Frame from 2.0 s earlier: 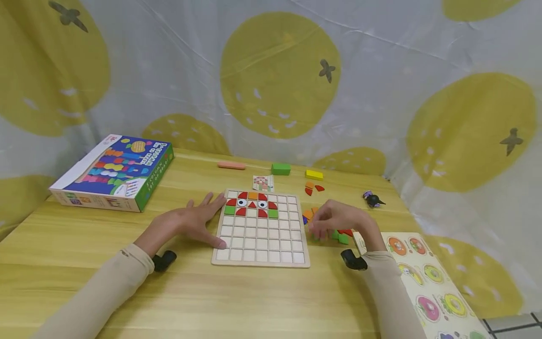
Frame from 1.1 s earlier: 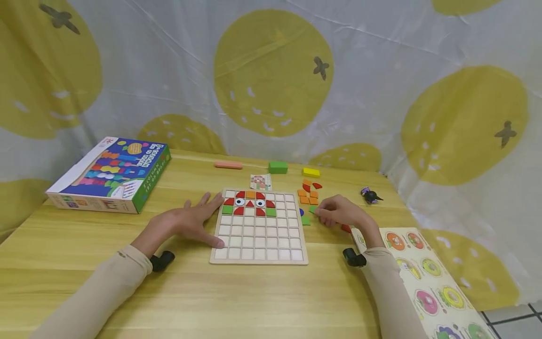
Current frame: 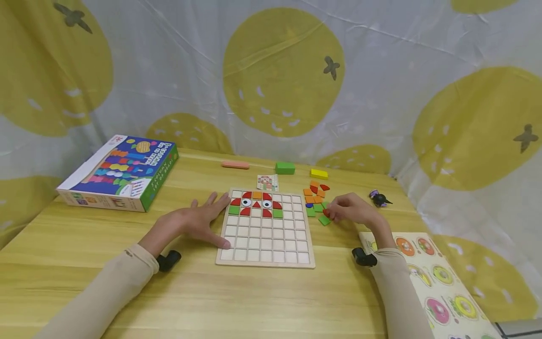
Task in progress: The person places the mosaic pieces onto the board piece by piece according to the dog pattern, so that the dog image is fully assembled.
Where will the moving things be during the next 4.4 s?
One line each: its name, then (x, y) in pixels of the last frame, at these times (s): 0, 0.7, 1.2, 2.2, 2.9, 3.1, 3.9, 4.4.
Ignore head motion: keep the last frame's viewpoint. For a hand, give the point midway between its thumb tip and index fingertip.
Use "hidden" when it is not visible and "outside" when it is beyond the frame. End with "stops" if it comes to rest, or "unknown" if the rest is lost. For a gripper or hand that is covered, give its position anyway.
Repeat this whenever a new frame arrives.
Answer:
right hand: (324, 212) (317, 203) (318, 206) (316, 205) (320, 204) (322, 204) (330, 206) (330, 218)

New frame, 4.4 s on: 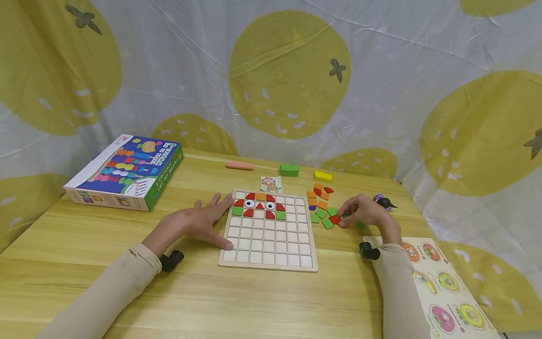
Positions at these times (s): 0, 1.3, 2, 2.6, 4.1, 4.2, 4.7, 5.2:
red quarter-circle tile: (335, 219) (317, 218) (320, 219) (274, 215) (234, 220) stops
right hand: (334, 221) (323, 221) (316, 222) (271, 213) (235, 225) (237, 224) (297, 211) (327, 216)

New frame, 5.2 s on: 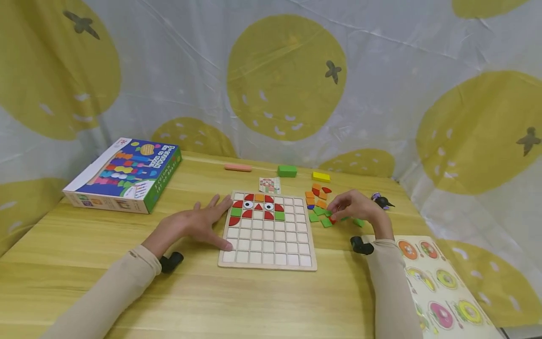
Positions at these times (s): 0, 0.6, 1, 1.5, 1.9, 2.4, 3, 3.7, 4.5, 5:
red quarter-circle tile: (333, 219) (333, 220) (333, 221) (332, 219) (318, 215) (292, 216) (269, 223) (246, 224) stops
right hand: (325, 216) (327, 220) (327, 221) (326, 216) (310, 212) (287, 217) (261, 224) (240, 223) stops

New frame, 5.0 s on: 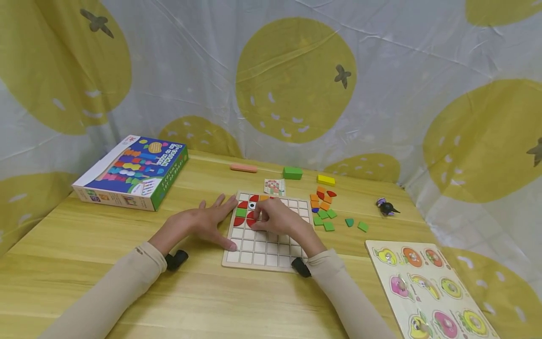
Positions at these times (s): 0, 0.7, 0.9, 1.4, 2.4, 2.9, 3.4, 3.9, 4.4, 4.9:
orange square tile: (324, 205) (324, 205) (324, 205) (324, 205) (323, 204) (307, 205) (278, 212) (263, 224) (262, 226) hidden
right hand: (247, 226) (251, 225) (259, 219) (314, 205) (322, 204) (305, 203) (275, 210) (259, 221) (252, 226) (249, 231)

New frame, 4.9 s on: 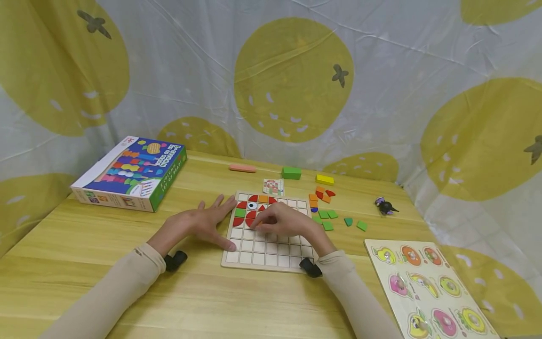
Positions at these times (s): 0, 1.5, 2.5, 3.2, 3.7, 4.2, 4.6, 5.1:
red quarter-circle tile: (319, 195) (320, 196) (321, 202) (324, 198) (313, 201) (294, 215) (276, 222) (273, 225)
right hand: (248, 231) (309, 200) (317, 205) (315, 204) (304, 208) (286, 213) (272, 220) (270, 222)

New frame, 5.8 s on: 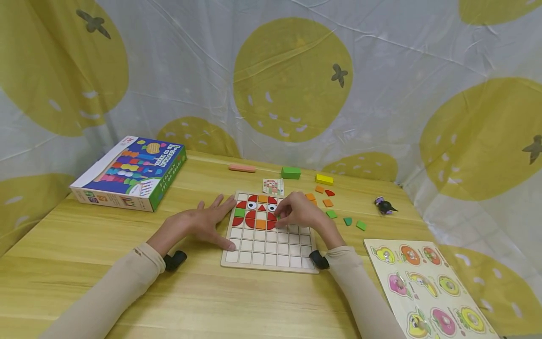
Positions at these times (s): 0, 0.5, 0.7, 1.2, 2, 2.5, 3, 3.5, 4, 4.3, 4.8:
red quarter-circle tile: (329, 193) (329, 193) (330, 193) (330, 194) (321, 206) (325, 204) (313, 207) (297, 219) (290, 226) (285, 228) (283, 226)
right hand: (269, 223) (275, 217) (295, 203) (323, 198) (315, 208) (318, 209) (306, 213) (291, 219) (282, 224) (277, 225) (278, 227)

